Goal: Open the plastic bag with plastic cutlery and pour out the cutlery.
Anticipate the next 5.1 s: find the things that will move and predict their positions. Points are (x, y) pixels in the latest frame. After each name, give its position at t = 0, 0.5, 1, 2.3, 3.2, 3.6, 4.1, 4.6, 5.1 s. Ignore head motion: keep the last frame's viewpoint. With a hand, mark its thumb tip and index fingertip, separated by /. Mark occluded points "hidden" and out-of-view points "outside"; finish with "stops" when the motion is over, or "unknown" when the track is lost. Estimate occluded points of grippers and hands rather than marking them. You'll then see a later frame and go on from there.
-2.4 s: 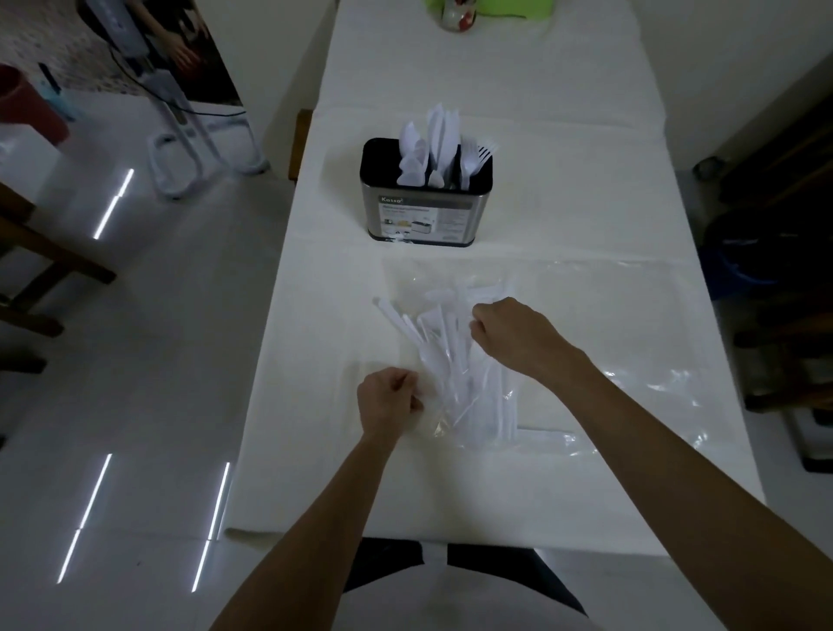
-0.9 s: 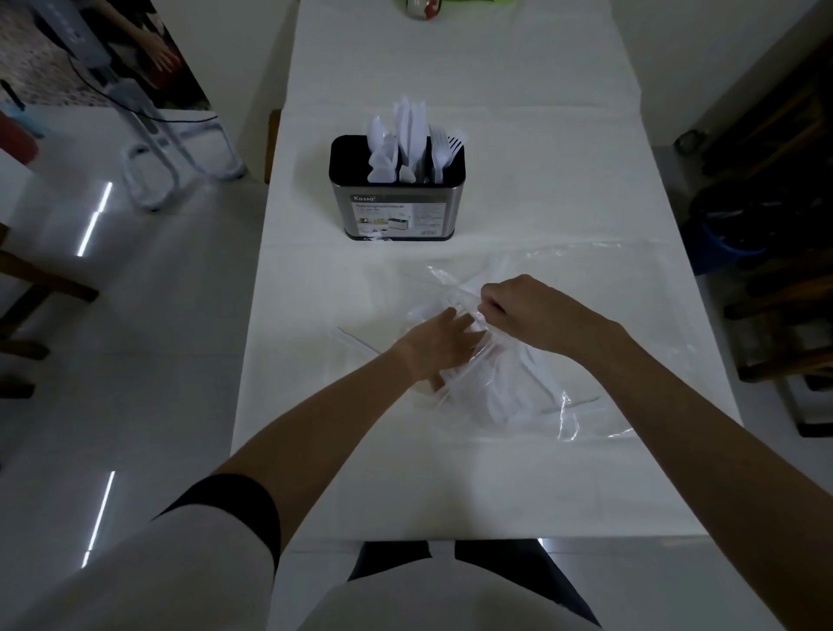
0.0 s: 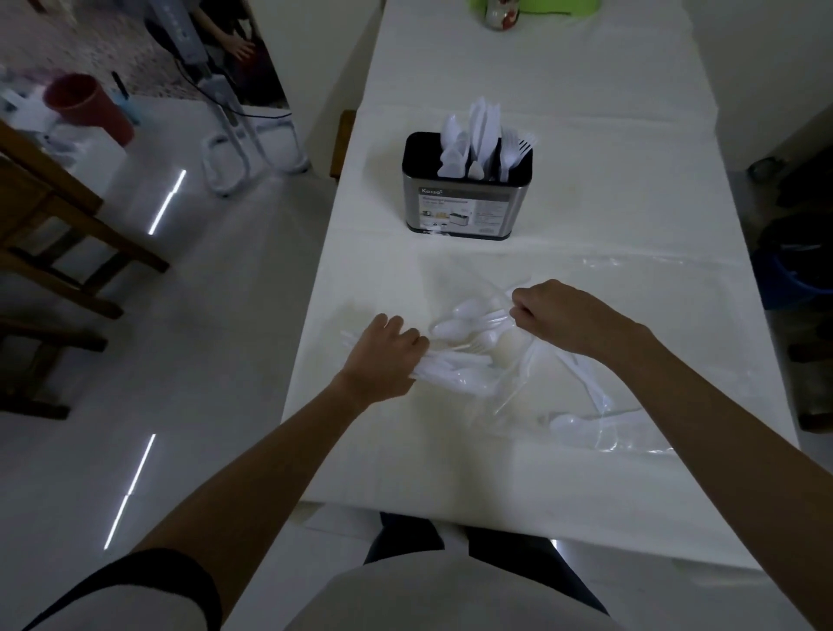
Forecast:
clear plastic bag: (586, 354) (584, 358) (591, 359) (598, 345) (656, 302) (642, 324) (632, 331) (652, 333) (648, 335)
pile of white plastic cutlery: (436, 364) (395, 334) (397, 349) (421, 354) (421, 354) (424, 346) (417, 346) (412, 345) (404, 346)
left hand: (399, 375)/(400, 361) (405, 368)/(379, 360) (420, 346)/(382, 341) (455, 362)/(466, 388) (461, 355)/(480, 362) (508, 355)/(474, 309) unknown
right hand: (515, 305)/(540, 319) (510, 311)/(534, 324) (514, 310)/(540, 328) (705, 336)/(702, 355) (809, 276)/(779, 306) (787, 317)/(766, 334) (789, 319)/(768, 337) (817, 311)/(787, 333) (819, 317)/(795, 344)

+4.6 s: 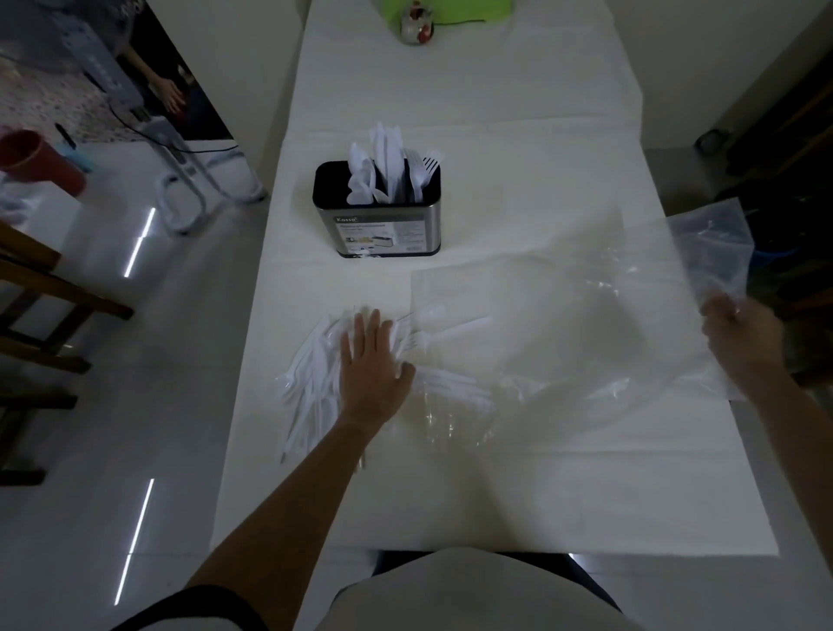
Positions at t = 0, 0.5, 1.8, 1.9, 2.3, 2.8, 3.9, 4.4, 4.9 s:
clear plastic bag: (579, 332) (574, 335) (589, 336) (593, 336) (611, 340) (613, 337) (590, 310) (570, 293) (565, 203)
left hand: (415, 361)/(393, 326) (419, 361)/(402, 349) (436, 381)/(406, 356) (453, 394)/(417, 352) (445, 385)/(420, 356) (489, 380)/(450, 371) (551, 345)/(552, 347) (509, 288)/(510, 288) (501, 255)/(489, 259)
right hand: (718, 295)/(701, 317) (722, 300)/(706, 328) (745, 301)/(735, 336) (752, 301)/(740, 334) (778, 303)/(760, 338) (774, 312)/(774, 334) (679, 374)/(678, 381) (721, 359)/(723, 357) (670, 278)/(684, 269)

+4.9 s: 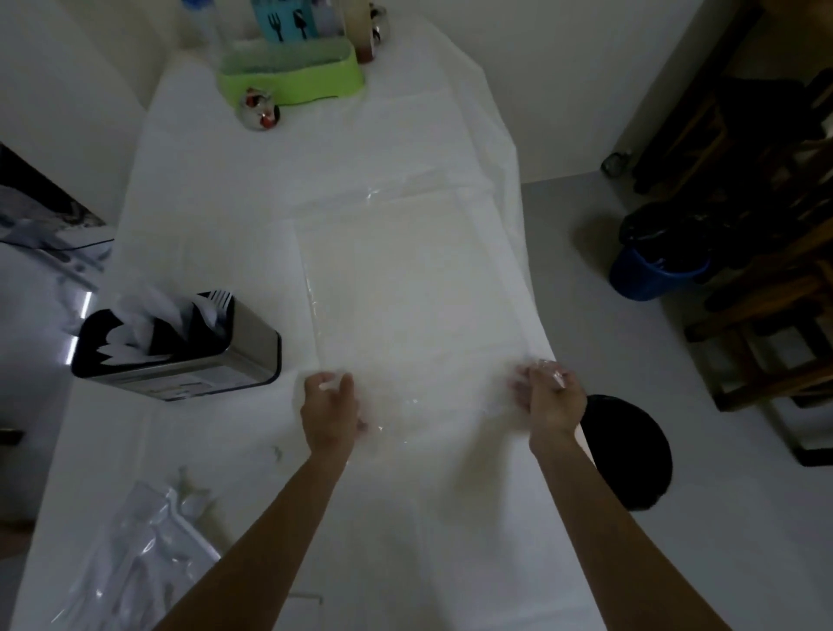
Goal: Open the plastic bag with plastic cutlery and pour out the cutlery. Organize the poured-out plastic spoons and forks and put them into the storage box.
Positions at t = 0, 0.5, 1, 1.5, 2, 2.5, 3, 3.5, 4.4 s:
clear plastic bag: (414, 299) (427, 317) stops
bunch of white plastic spoons: (222, 487) (222, 487) (222, 487) (222, 487) (245, 497) (270, 491) (162, 526) (228, 586) (255, 517)
left hand: (345, 375)/(336, 377) (350, 383)/(333, 377) (290, 506)/(268, 471) outside/(42, 629) (72, 609)/(67, 588) (11, 598)/(44, 599) (50, 602)/(52, 596) (148, 621)/(159, 616) (165, 569)/(159, 575)
right hand: (536, 375)/(545, 369) (542, 407)/(554, 399) (457, 468)/(475, 443) (241, 564)/(237, 538) (275, 535)/(258, 519) (272, 508)/(286, 502) (162, 540)/(164, 548) (219, 601)/(235, 628) (248, 530)/(258, 560)

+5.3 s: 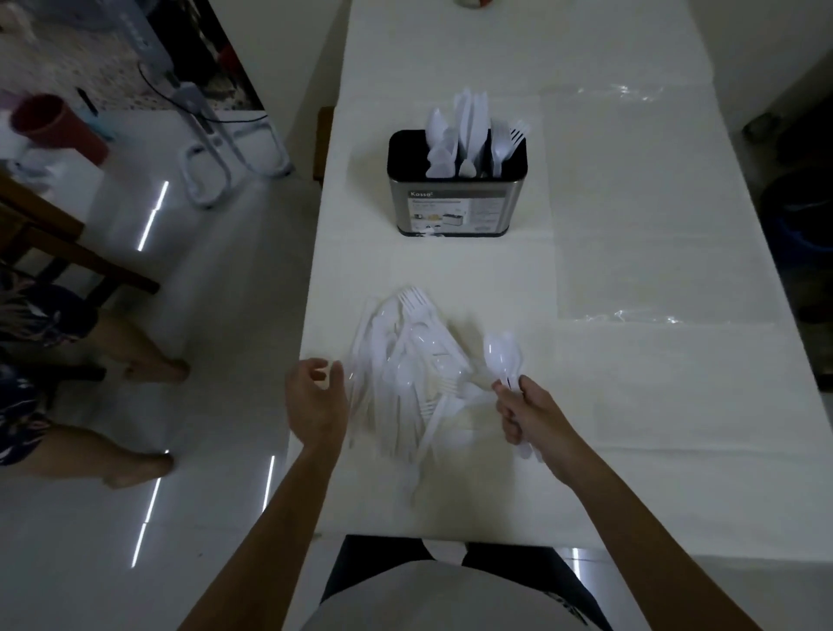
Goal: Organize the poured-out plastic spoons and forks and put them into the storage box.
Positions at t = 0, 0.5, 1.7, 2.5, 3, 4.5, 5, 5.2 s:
bunch of white plastic spoons: (509, 377) (459, 373) (483, 404) (435, 383) (436, 383) (438, 378) (439, 385) (432, 391)
left hand: (342, 362)/(331, 369) (329, 334)/(328, 346) (417, 378)/(396, 388) (421, 351)/(425, 356) (435, 326)/(444, 337) (447, 322)/(460, 333) (463, 339)/(456, 339) (470, 347)/(469, 348)
right hand: (494, 386)/(505, 399) (454, 379)/(446, 395) (473, 404)/(473, 420) (437, 372)/(426, 397) (436, 376)/(422, 401) (436, 368)/(408, 391) (420, 397)/(411, 412) (413, 393)/(406, 410)

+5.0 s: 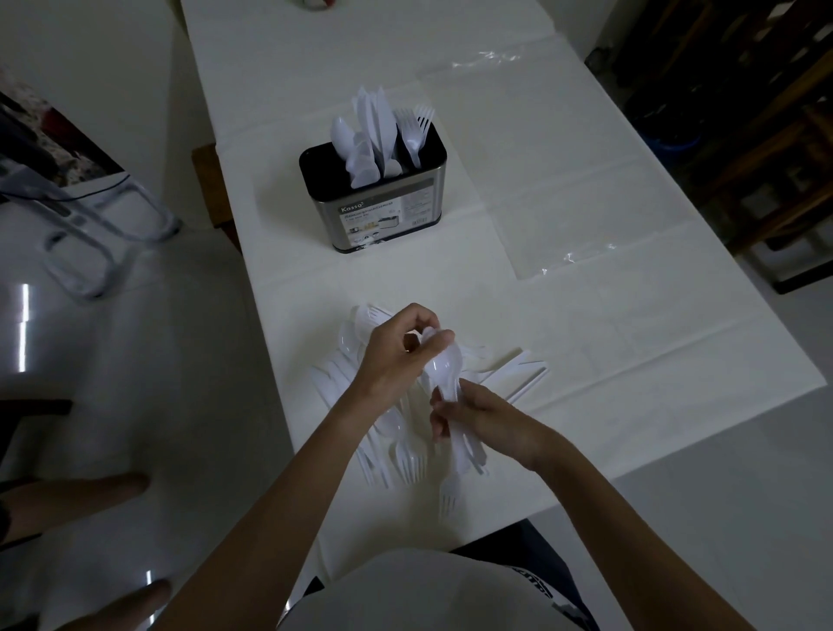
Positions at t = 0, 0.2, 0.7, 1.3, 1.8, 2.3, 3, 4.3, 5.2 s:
bunch of white plastic spoons: (449, 388) (447, 397) (447, 377) (452, 96) (395, 93) (373, 104) (354, 116) (353, 145) (359, 162)
left hand: (451, 334)/(444, 337) (461, 339)/(461, 341) (446, 313)/(449, 305) (302, 164)/(312, 167) (305, 172)/(312, 166) (305, 171)/(312, 165) (307, 172)/(311, 168) (307, 174)/(313, 169) (299, 321)/(308, 317)
right hand: (432, 406)/(429, 424) (425, 405)/(424, 425) (429, 369)/(444, 394) (442, 69)/(432, 106) (378, 84)/(373, 105) (351, 115)/(361, 125) (344, 118)/(362, 133) (343, 166)/(351, 120) (445, 294)/(433, 289)

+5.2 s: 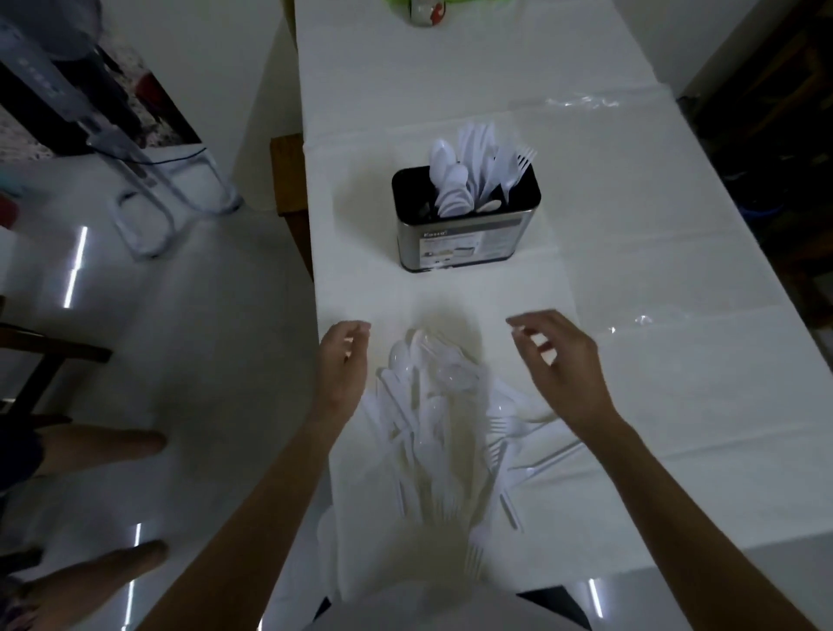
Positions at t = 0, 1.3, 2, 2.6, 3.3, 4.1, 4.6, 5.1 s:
small bunch of white plastic spoons: hidden (479, 414) (503, 416) (487, 440) (544, 453) (492, 455) (487, 436) (486, 439)
white plastic spoon: hidden (414, 417) (433, 391) (468, 411) hidden hidden hidden hidden
white plastic spoon: hidden hidden hidden hidden (464, 426) (425, 408) (455, 414) (475, 421)
left hand: (360, 334)/(369, 332) (410, 411)/(415, 406) (419, 404)/(427, 417) (467, 410)/(465, 400) (473, 429)/(468, 423) (433, 418)/(431, 393) (445, 387)/(447, 383) (464, 392)/(457, 391)
right hand: (517, 340)/(505, 332) (490, 452)/(477, 438) (515, 451)/(492, 450) (495, 470)/(471, 482) (542, 482)/(522, 494) (491, 460)/(480, 485) (494, 450)/(476, 468) (496, 449)/(475, 476)

